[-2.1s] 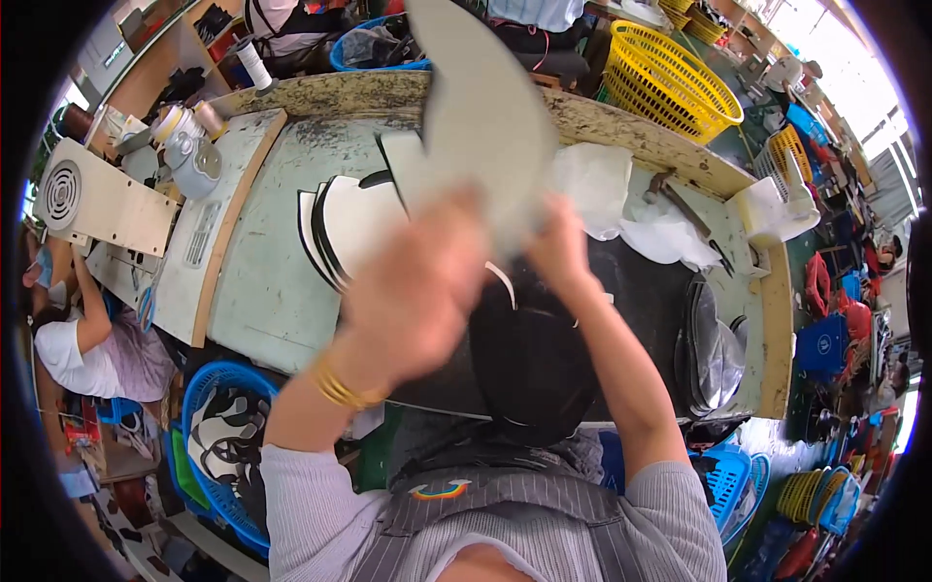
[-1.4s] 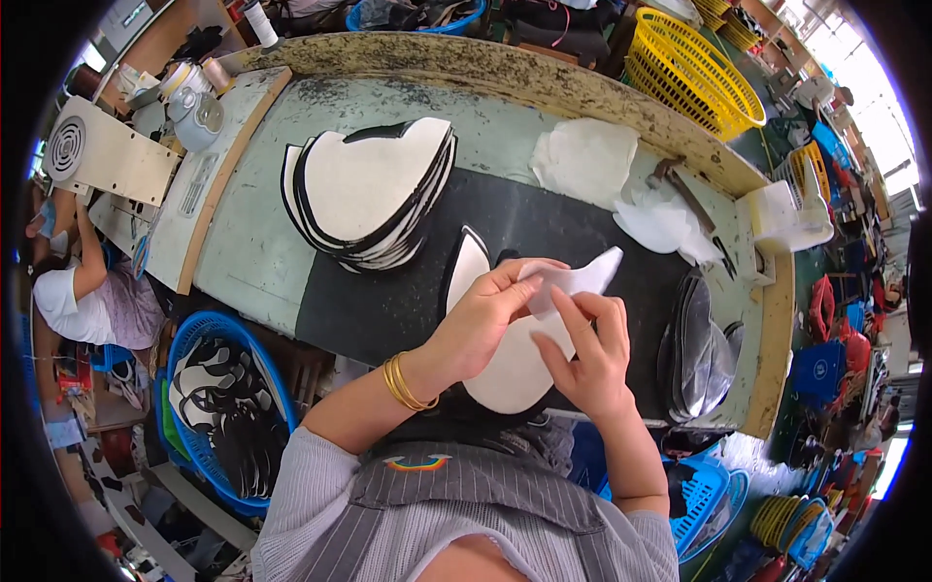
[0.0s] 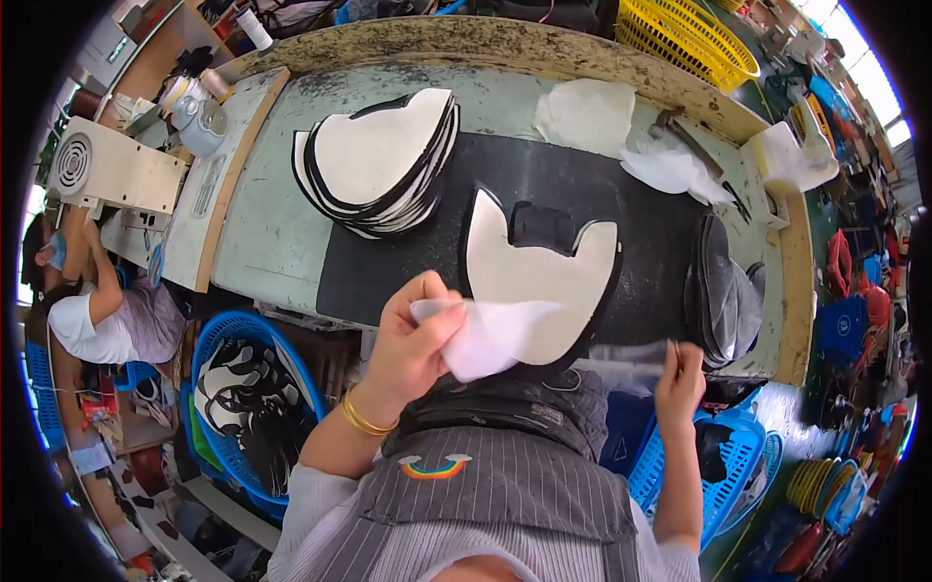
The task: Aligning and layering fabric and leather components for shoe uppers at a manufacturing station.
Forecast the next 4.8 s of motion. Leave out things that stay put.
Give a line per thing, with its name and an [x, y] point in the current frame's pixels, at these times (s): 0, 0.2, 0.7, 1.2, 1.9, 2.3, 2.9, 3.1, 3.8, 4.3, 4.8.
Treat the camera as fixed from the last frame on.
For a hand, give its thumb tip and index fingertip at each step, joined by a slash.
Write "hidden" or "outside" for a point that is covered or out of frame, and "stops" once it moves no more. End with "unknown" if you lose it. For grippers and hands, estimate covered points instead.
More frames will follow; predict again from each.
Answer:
thin white adhesive reinforcement piece: [485, 332] [522, 372] [543, 321] [525, 329] [536, 334] [536, 334] [536, 334] [536, 334] hidden hidden hidden
white half-moon toe stiffener: [663, 172] [663, 172] [663, 172] [663, 172] [663, 172] [664, 187] [705, 197] [610, 286] [539, 338] [537, 324] hidden
black fabric lining piece: hidden hidden hidden hidden hidden hidden hidden hidden hidden [725, 305] [640, 230]
large clear backing film: hidden hidden hidden hidden hidden hidden hidden hidden hidden [729, 304] [661, 212]
left hand: [458, 306]/[444, 321] [544, 377]/[537, 371] [513, 310]/[509, 306] [497, 322]/[490, 323] [563, 394]/[576, 330] [603, 230]/[616, 203] [665, 207]/[652, 172] [576, 268]/[582, 255] [509, 327]/[516, 305] [583, 373]/[580, 340] [599, 295]/[609, 286]
right hand: [668, 351]/[676, 351] [632, 434]/[659, 373] [580, 319]/[575, 318] [556, 332]/[559, 333] [681, 253]/[693, 251] [666, 217]/[666, 216] [740, 225]/[733, 212] [659, 252]/[665, 227] [571, 320]/[577, 296] [722, 327]/[725, 323] [618, 287]/[630, 272]

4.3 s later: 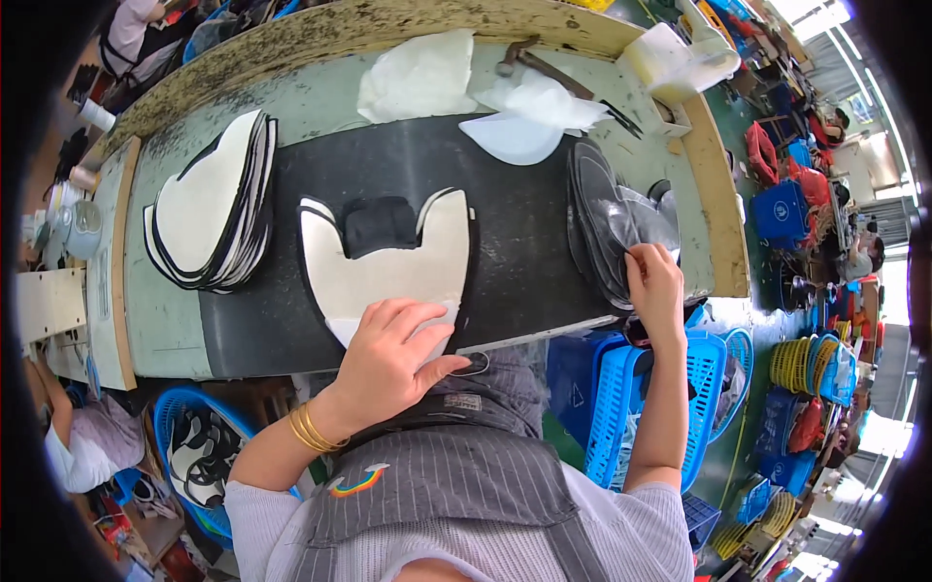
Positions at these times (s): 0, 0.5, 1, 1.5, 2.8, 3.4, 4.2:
black fabric lining piece: [629, 233] [465, 195] [351, 259] [395, 276] [344, 281] [361, 278] [353, 303]
large clear backing film: [633, 230] [485, 163] hidden hidden hidden hidden [394, 308]
left hand: [463, 368]/[447, 333] [442, 284]/[455, 267] [396, 286]/[411, 267] [403, 284]/[419, 272] [401, 316]/[416, 302] [401, 312]/[408, 302] [395, 338]/[395, 317]
right hand: [632, 258]/[635, 253] [458, 270]/[460, 252] [415, 292]/[387, 274] [471, 266]/[459, 256] [421, 306]/[402, 296] [438, 294]/[437, 291] [441, 311]/[437, 304]

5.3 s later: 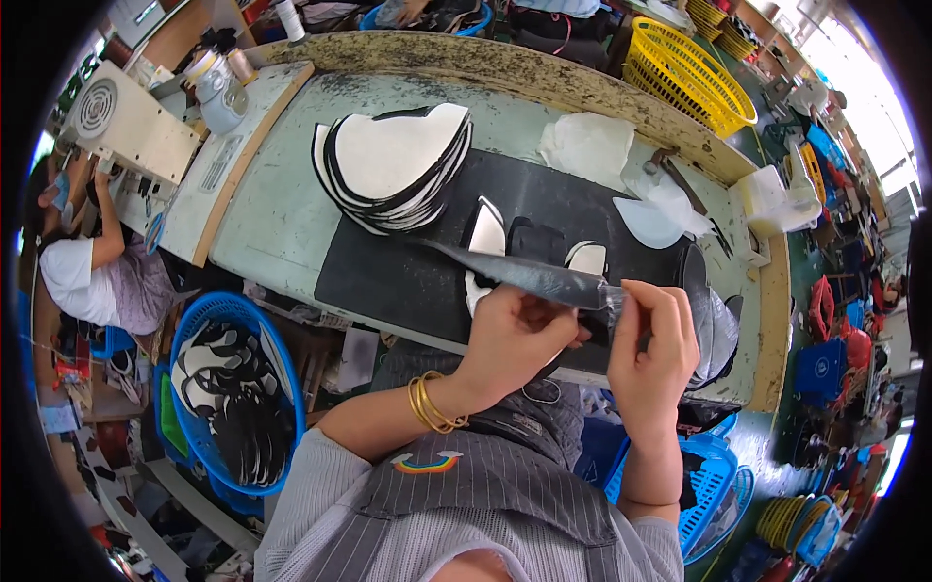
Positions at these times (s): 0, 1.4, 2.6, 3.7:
black fabric lining piece: [532, 276] [542, 275] [483, 404] [539, 374]
large clear backing film: [575, 288] [540, 266] [586, 441] hidden
left hand: [577, 313]/[579, 291] [530, 278]/[544, 289] [424, 310]/[429, 333] [531, 318]/[551, 336]
right hand: [629, 300]/[632, 290] [538, 324]/[546, 323] [649, 427]/[638, 437] [597, 347]/[556, 334]

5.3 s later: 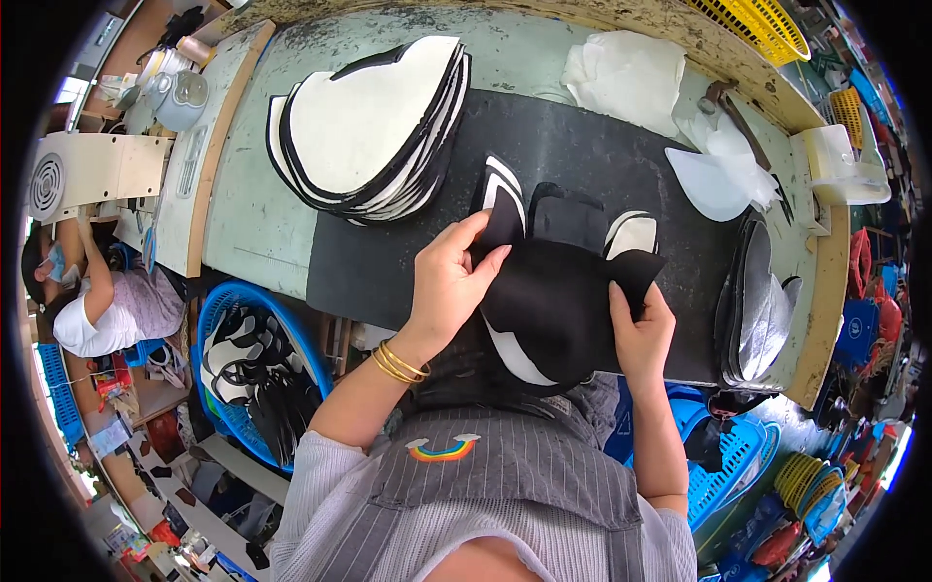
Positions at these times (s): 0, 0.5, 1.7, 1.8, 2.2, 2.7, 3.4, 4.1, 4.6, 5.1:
left hand: [503, 253]/[494, 215] [533, 371]/[547, 308] [493, 344]/[510, 340] [490, 345]/[507, 340] [484, 348]/[513, 334] [490, 362]/[511, 354] [491, 366]/[508, 362] [491, 274]/[506, 241] [503, 287]/[513, 235] [512, 316]/[522, 250]
right hand: [614, 287]/[621, 295] [636, 264]/[643, 253] [595, 363]/[567, 337] [590, 365]/[564, 339] [581, 402]/[583, 326] [545, 400]/[554, 321] [538, 396]/[545, 322] [509, 388]/[524, 295] [502, 407]/[500, 319] [637, 445]/[620, 404]

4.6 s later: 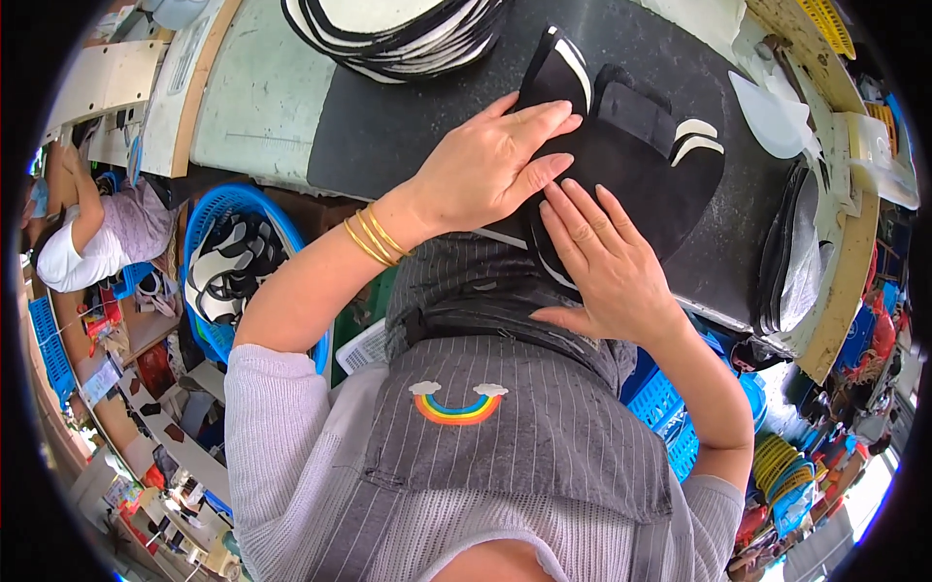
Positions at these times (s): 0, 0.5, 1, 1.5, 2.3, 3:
stack of black lined shoe uppers: [623, 160] [623, 160] [623, 160] [623, 160] [611, 160] [658, 141]
black fabric lining piece: [615, 186] [615, 186] [615, 186] [615, 186] [606, 187] [652, 178]
left hand: [561, 163]/[577, 106] [568, 200]/[584, 126] [601, 227]/[570, 108] [566, 150]/[554, 64] [554, 108]/[518, 81] [627, 99]/[640, 95]
right hand: [538, 317]/[547, 207] [711, 370]/[694, 318] [649, 183]/[703, 125] [611, 138]/[631, 73] [592, 175]/[621, 117] [694, 183]/[747, 165]

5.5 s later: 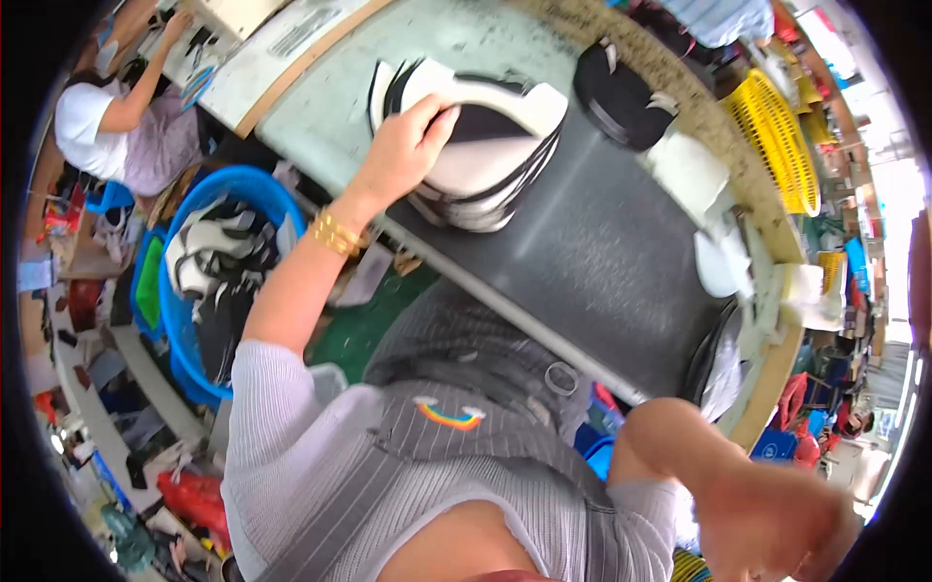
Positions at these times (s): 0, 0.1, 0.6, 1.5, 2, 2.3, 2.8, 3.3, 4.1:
cream U-shaped shoe upper with black tongue: [473, 109] [485, 108] [614, 172] [582, 288] stops
thin white adhesive reinforcement sheet: [687, 172] [687, 172] [687, 172] [687, 172] [692, 185] [702, 184] [782, 202] [746, 237] [684, 337]
left hand: [459, 115]/[457, 106] [454, 106]/[453, 98] [605, 234]/[630, 219] [660, 176]/[671, 165] [662, 174]/[674, 157] [672, 190]/[679, 163] [670, 206]/[679, 175] [717, 225]/[718, 225] [690, 301]/[679, 278]

